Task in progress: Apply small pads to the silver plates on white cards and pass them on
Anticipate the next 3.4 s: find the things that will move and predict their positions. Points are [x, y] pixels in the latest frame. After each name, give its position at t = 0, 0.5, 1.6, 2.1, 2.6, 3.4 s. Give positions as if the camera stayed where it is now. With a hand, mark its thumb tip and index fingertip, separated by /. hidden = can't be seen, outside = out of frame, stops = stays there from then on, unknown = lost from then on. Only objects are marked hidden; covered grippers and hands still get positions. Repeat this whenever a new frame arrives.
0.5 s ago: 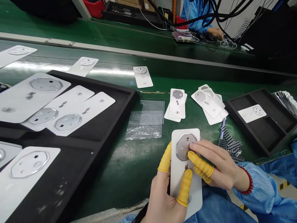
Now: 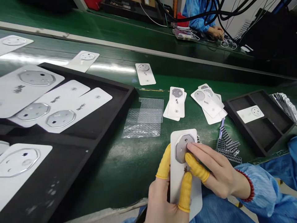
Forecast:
white card with silver plate: [186, 173] hidden [175, 159] [178, 176] [188, 180] [217, 142]
clear sheet of small black pads: hidden [184, 147] [184, 152] [186, 140] stops
right hand: [200, 173]/[186, 164] [191, 150]/[187, 143] [190, 148]/[186, 147] [196, 155]/[191, 156] [198, 170]/[189, 167] [224, 126]/[226, 111]

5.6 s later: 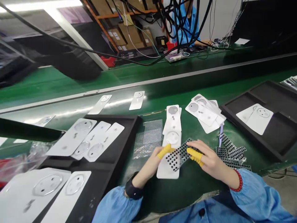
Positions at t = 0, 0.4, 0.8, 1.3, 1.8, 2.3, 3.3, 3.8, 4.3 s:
white card with silver plate: [169, 155] [169, 155] [169, 155] [169, 155] [152, 166] [165, 182] [175, 184] [179, 185] [178, 183]
clear sheet of small black pads: [179, 155] [182, 156] [184, 158] [185, 160] [181, 162] [177, 162] [166, 163] stops
left hand: [176, 150]/[177, 157] [181, 158]/[183, 159] [179, 160]/[179, 162] [182, 161]/[182, 168] [166, 159]/[169, 155] [176, 180]/[168, 158] [178, 177]/[174, 158] [184, 180]/[177, 159] [186, 189]/[170, 162]
right hand: [198, 155]/[187, 152] [184, 158]/[181, 159] [189, 162]/[181, 160] [192, 159]/[182, 158] [191, 163]/[185, 165] [184, 172]/[178, 172] [189, 184]/[185, 175] [193, 186]/[187, 177] [191, 182]/[184, 172]

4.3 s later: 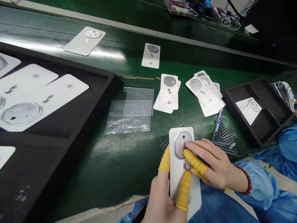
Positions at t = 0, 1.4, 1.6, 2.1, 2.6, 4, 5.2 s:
white card with silver plate: [185, 170] [179, 159] [179, 159] [179, 159] [180, 177] [251, 113] [254, 113]
clear sheet of small black pads: [165, 144] [187, 146] [185, 146] [180, 145] [178, 130] [178, 130] [195, 130]
left hand: [188, 175]/[165, 144] [184, 146]/[183, 148] [185, 145]/[186, 152] [172, 147]/[172, 145] [179, 172]/[158, 143] [164, 119]/[153, 94] unknown
right hand: [194, 167]/[186, 156] [189, 159]/[187, 150] [187, 149]/[185, 154] [185, 149]/[178, 148] [192, 162]/[178, 164] [261, 104]/[268, 101] [197, 142]/[193, 132]

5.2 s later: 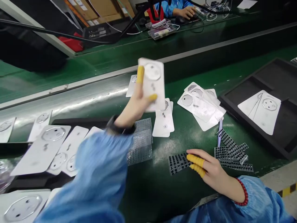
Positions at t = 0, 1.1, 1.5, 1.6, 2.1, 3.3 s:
white card with silver plate: hidden [167, 168] [167, 168] [167, 168] [122, 183] [168, 197]
clear sheet of small black pads: [181, 162] [171, 174] [178, 175] [178, 176] [177, 171] [179, 157]
right hand: [195, 166]/[186, 159] [179, 170]/[173, 171] [181, 171]/[177, 173] [181, 171]/[177, 173] [189, 174]/[182, 175] [178, 193]/[172, 182]

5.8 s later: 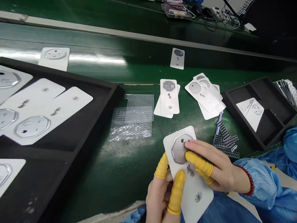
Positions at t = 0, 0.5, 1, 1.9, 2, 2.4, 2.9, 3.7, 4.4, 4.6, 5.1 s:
white card with silver plate: [188, 172] [189, 174] [185, 173] [179, 165] [179, 165] [179, 165] [179, 165] [142, 162] [184, 177] [186, 178] [187, 181]
clear sheet of small black pads: [189, 134] [189, 134] [187, 139] [183, 150] [183, 149] [184, 153] [182, 154] [179, 150] [180, 139] stops
left hand: [183, 178]/[170, 155] [179, 182]/[170, 157] [181, 176]/[163, 153] [180, 151]/[180, 150] [179, 152]/[180, 151] [177, 156]/[181, 155] [174, 157]/[180, 158] [140, 154]/[133, 138] [182, 179]/[181, 168] [186, 181]/[186, 170] [193, 181]/[186, 177]
right hand: [202, 171]/[187, 160] [207, 178]/[192, 165] [201, 178]/[185, 165] [187, 158]/[183, 150] [187, 155]/[182, 150] [187, 154]/[182, 153] [186, 158]/[181, 153] [195, 146]/[184, 146] [193, 165]/[178, 169] [191, 171]/[183, 169] [190, 180]/[177, 163]

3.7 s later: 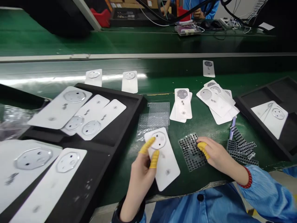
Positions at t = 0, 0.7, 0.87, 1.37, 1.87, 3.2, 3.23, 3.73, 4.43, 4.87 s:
white card with silver plate: [162, 159] [198, 175] [200, 176] [201, 181] [205, 179] [274, 118] stops
white card with silver plate: [209, 69] [209, 69] [209, 69] [209, 69] [209, 69] [223, 67] [223, 68] [222, 63] [170, 168] [185, 155]
clear sheet of small black pads: [193, 152] [194, 140] [194, 140] [194, 140] [194, 140] [194, 140] [194, 140] [194, 140] [199, 150] [205, 155]
left hand: [160, 151]/[155, 138] [196, 176]/[195, 166] [200, 179]/[199, 168] [207, 179]/[199, 175] [210, 176]/[200, 158] unknown
right hand: [209, 149]/[198, 148] [206, 163]/[193, 164] [204, 168]/[197, 167] [203, 178]/[191, 161] [211, 175]/[195, 160] [222, 75]/[227, 74] [220, 73]/[224, 72] [222, 60]/[226, 61] [206, 157]/[200, 155] [213, 174]/[206, 168]

